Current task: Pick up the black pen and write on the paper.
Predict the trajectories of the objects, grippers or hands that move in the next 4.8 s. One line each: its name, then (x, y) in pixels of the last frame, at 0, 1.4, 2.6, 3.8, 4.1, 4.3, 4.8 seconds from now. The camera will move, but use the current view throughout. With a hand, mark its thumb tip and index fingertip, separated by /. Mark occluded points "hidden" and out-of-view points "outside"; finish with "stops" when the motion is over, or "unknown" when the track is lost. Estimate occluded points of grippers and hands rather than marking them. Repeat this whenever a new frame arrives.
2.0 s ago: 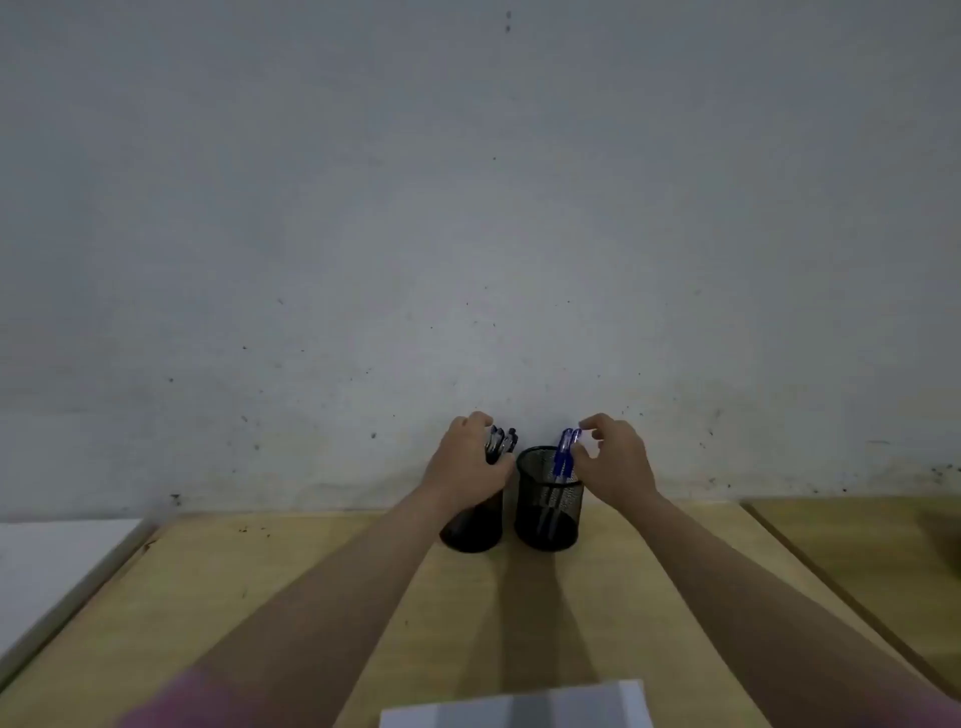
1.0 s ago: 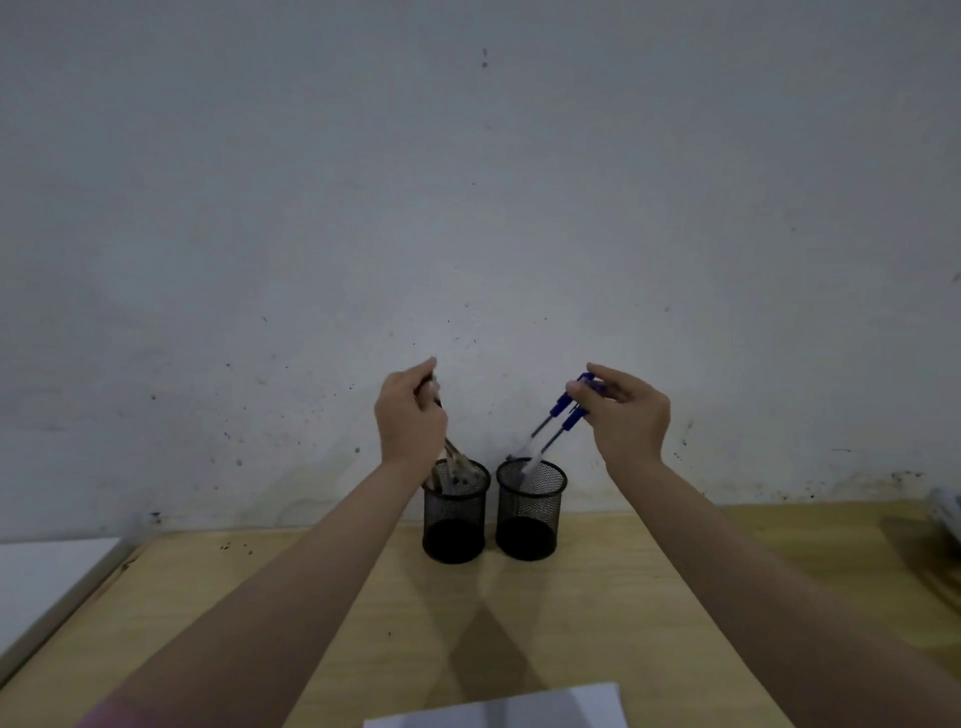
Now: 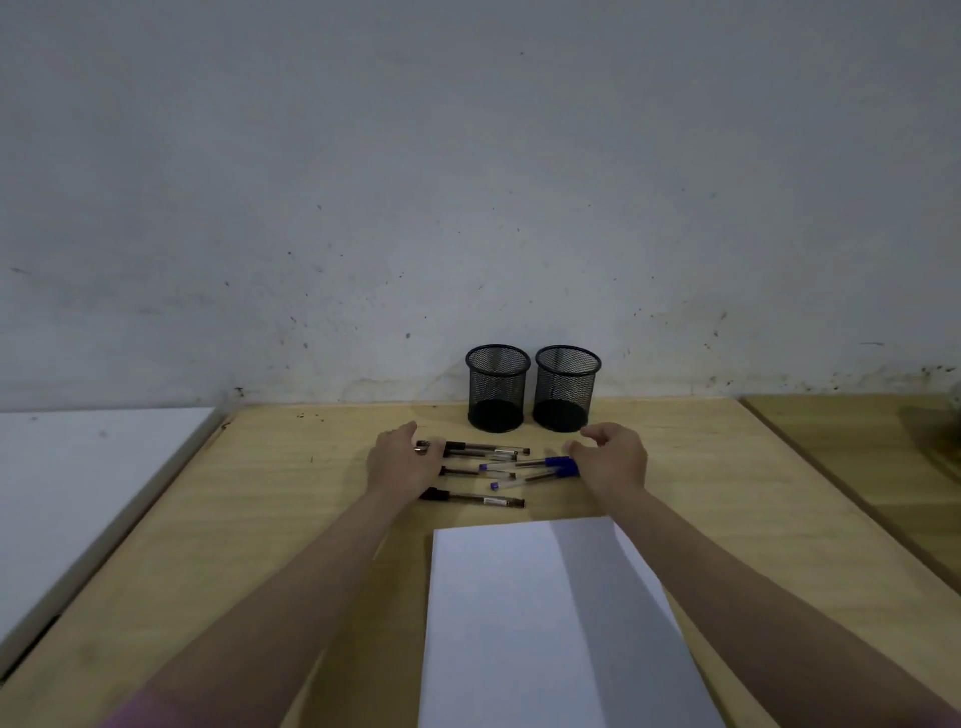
black gel pen: (471, 498) (490, 457) (505, 494) (506, 503) (507, 504) (508, 504) (516, 496)
black and clear pen cap: (428, 494) (435, 490) (373, 528) (382, 525) (382, 525) (382, 525) (400, 531)
left hand: (440, 434)/(410, 423) (442, 498)/(447, 483) (439, 577)/(437, 532) (436, 580)/(439, 526) (435, 581)/(437, 527) (437, 578)/(438, 524) (399, 553)/(397, 517)
right hand: (570, 439)/(583, 429) (497, 472)/(501, 444) (465, 475)/(468, 495) (464, 507)/(475, 517) (470, 508)/(482, 517) (470, 509)/(481, 518) (452, 487)/(486, 503)

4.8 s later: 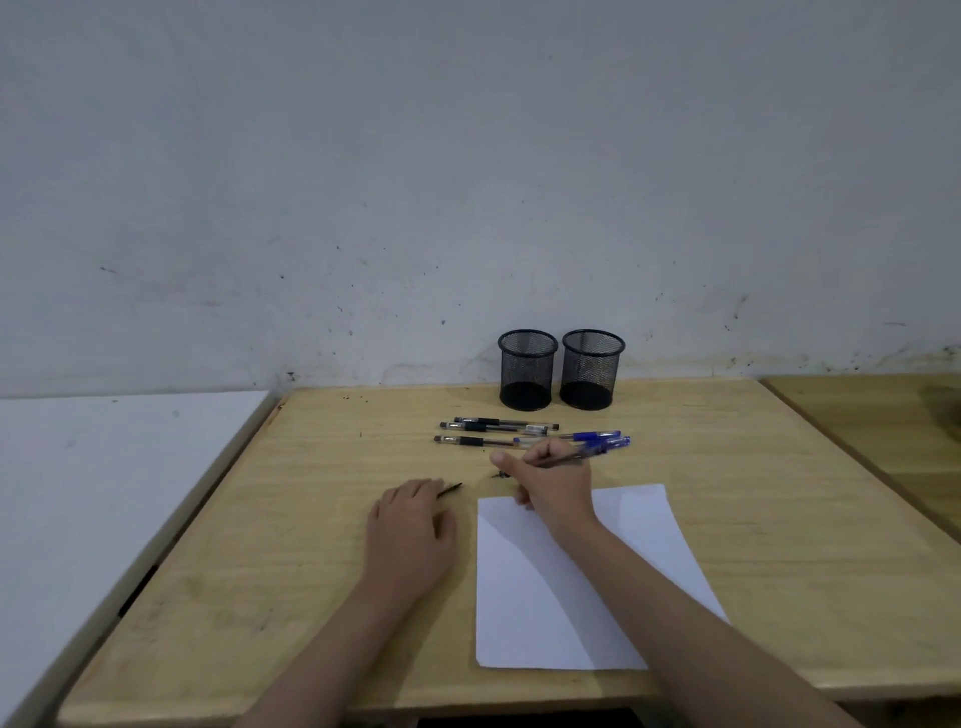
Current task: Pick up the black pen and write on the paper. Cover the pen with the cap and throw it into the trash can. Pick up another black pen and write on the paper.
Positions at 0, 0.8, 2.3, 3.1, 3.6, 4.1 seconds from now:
black gel pen: (550, 461) (547, 448) outside hidden hidden hidden
black and clear pen cap: (446, 491) (495, 478) hidden hidden hidden hidden
left hand: (446, 510)/(442, 481) (485, 490)/(491, 477) outside outside (617, 479)/(630, 448) (417, 498)/(408, 475)
right hand: (493, 451)/(523, 465) (523, 439)/(519, 452) outside outside (706, 499)/(708, 480) (483, 437)/(482, 423)

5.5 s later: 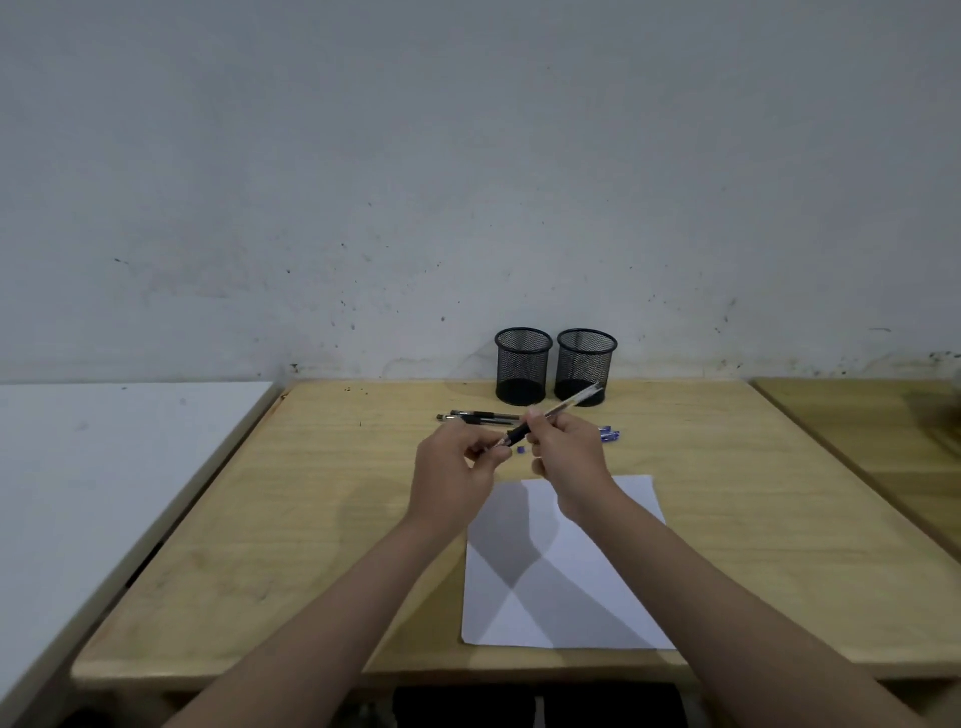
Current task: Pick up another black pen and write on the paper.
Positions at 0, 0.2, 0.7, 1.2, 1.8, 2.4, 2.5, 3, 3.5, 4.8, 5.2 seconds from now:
black gel pen: (547, 416) (584, 407) (580, 424) (549, 456) (530, 458) (529, 460) (529, 461) (532, 460) (535, 458) (546, 457) (565, 449)
black and clear pen cap: (500, 443) (516, 448) (440, 477) (431, 475) (431, 475) (431, 475) (431, 475) (431, 475) (431, 475) (431, 475) (445, 473)
left hand: (506, 448)/(506, 440) (511, 449)/(507, 451) (429, 463)/(438, 463) (482, 532)/(481, 484) (482, 533)/(480, 486) (479, 532)/(479, 485) (479, 532)/(479, 486) (479, 530)/(479, 488) (479, 531)/(477, 488) (480, 531)/(479, 488) (448, 499)/(445, 468)
right hand: (532, 406)/(523, 427) (570, 405)/(566, 413) (563, 414)/(554, 430) (510, 450)/(514, 462) (485, 457)/(497, 477) (489, 464)/(499, 481) (489, 466)/(499, 480) (495, 466)/(504, 481) (501, 464)/(511, 480) (512, 464)/(521, 479) (513, 440)/(530, 455)

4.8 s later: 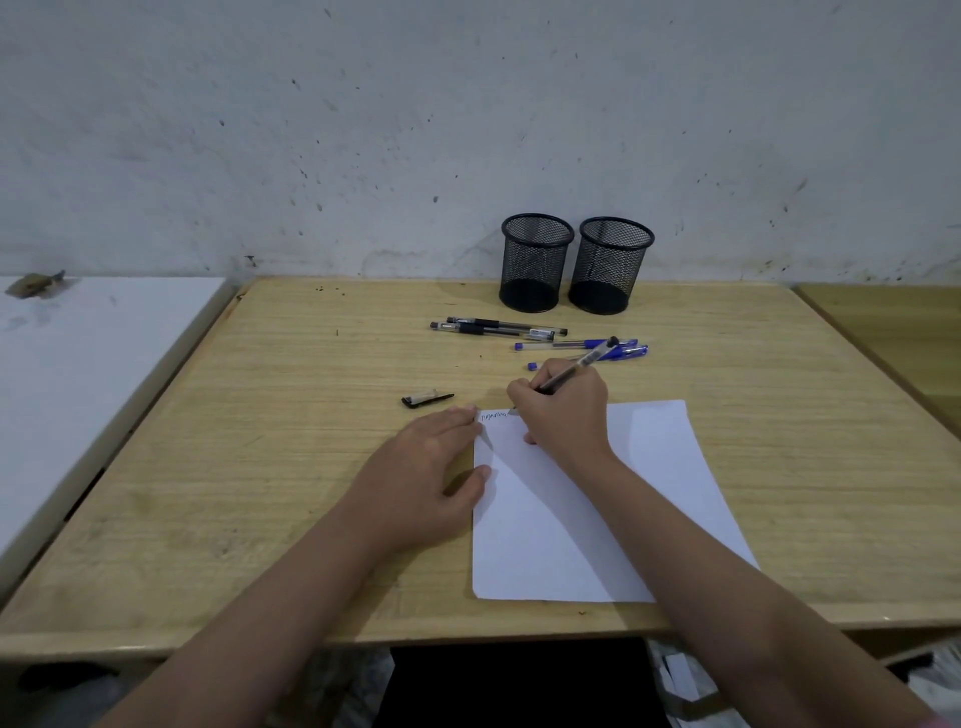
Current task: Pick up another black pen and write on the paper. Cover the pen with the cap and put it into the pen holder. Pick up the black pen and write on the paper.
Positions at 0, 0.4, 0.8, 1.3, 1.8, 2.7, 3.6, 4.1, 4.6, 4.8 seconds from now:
black gel pen: (565, 377) (590, 369) (565, 362) (566, 354) (575, 346) (617, 186) (545, 243) stops
black gel pen: (491, 330) (491, 330) (491, 330) (491, 330) (491, 330) hidden hidden (482, 327) (474, 336) (472, 334)
black and clear pen cap: (426, 399) (445, 398) (438, 397) (497, 377) (509, 378) (631, 114) (560, 202) stops
left hand: (490, 469)/(486, 414) (449, 428)/(444, 390) (433, 398)/(437, 392) (483, 386)/(486, 377) (490, 383)/(506, 372) (525, 254)/(500, 224) (517, 279)/(495, 255) (450, 382)/(411, 347) (445, 383)/(410, 347) (433, 379)/(402, 332)
right hand: (524, 385)/(535, 402) (528, 357)/(549, 376) (533, 353)/(525, 364) (530, 350)/(528, 355) (531, 349)/(533, 352) (603, 167)/(659, 62) (559, 228)/(561, 227) (484, 335)/(481, 323) (470, 334)/(471, 323) (468, 329)/(468, 323)

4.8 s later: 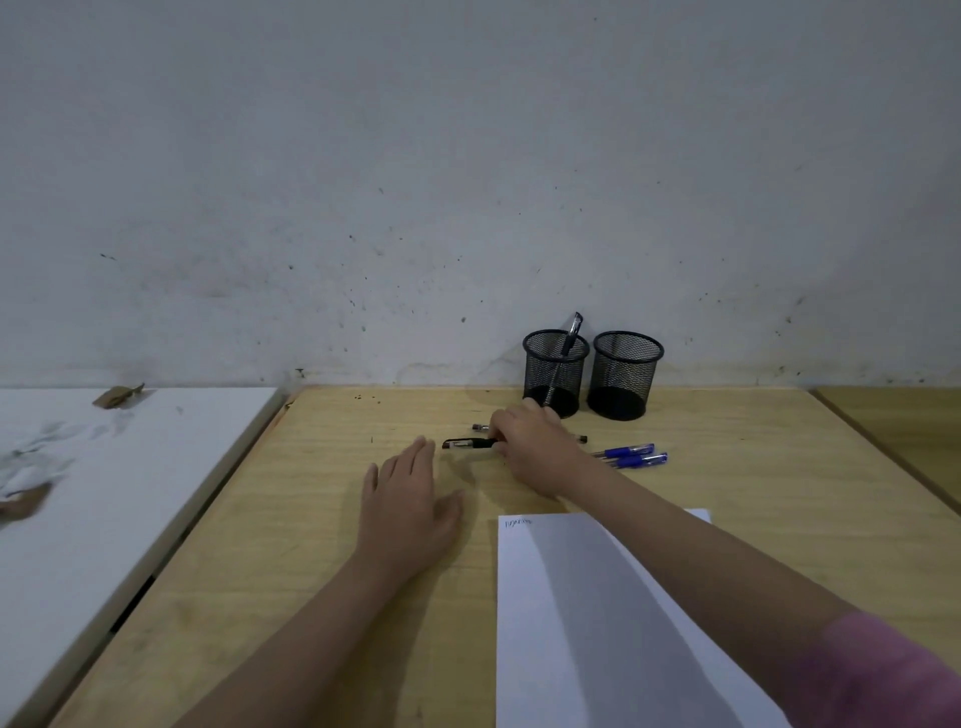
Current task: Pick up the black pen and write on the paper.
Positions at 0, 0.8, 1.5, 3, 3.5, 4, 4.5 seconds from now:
black gel pen: (495, 443) (617, 434) (668, 452) (593, 485) (596, 485) (601, 485) (606, 486)
black and clear pen cap: (458, 443) (556, 467) (453, 488) (458, 500) stops
left hand: (459, 489)/(431, 441) (557, 475)/(559, 468) (442, 495)/(447, 480) (509, 590)/(505, 513) stops
right hand: (492, 438)/(492, 431) (581, 430)/(578, 465) (625, 451)/(624, 465) (552, 501)/(571, 500) (558, 500)/(578, 501) (563, 497)/(583, 501) (569, 499)/(588, 502)

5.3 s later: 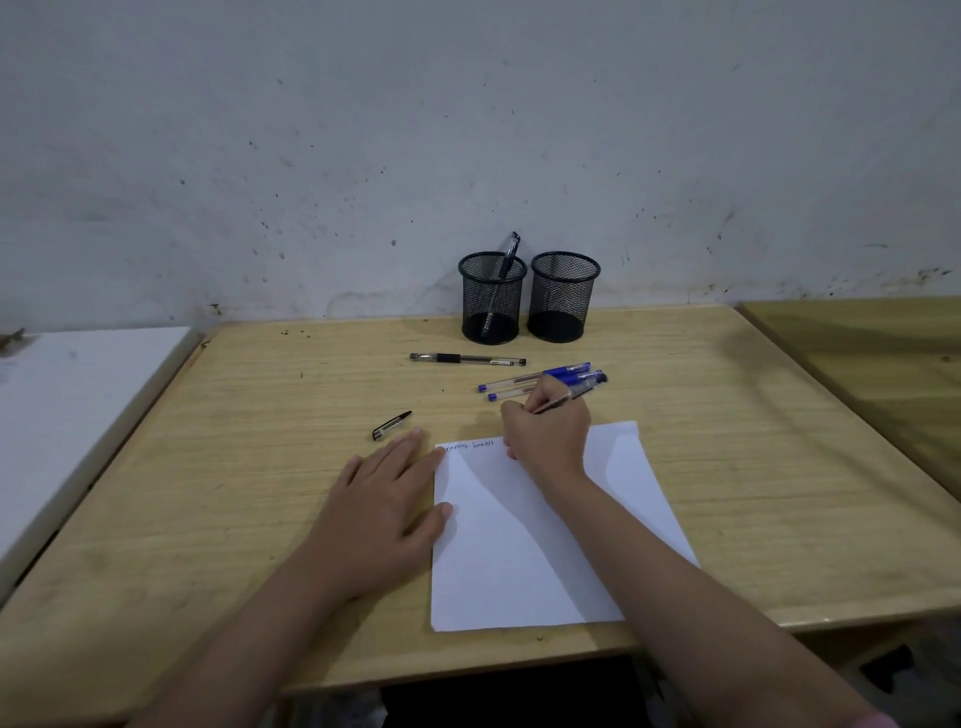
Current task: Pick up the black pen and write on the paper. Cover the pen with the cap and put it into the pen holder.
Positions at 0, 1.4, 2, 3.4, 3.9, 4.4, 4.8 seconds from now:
black gel pen: (559, 401) (525, 371) (512, 293) (512, 261) stops
black gel pen: (467, 359) (467, 359) (467, 359) (464, 357) (453, 358) (507, 302) (503, 308)
black and clear pen cap: (390, 425) (457, 387) (473, 279) (522, 242) stops
left hand: (445, 508)/(447, 443) (428, 393)/(448, 378) (449, 285)/(455, 254) (421, 395)/(395, 367) (418, 394)/(395, 340) (452, 344)/(452, 348) (460, 332)/(453, 360)
right hand: (514, 409)/(532, 414) (487, 373)/(485, 375) (508, 300)/(504, 284) (494, 344)/(488, 332) (474, 348)/(472, 352) (472, 315)/(471, 315) (481, 302)/(480, 315)

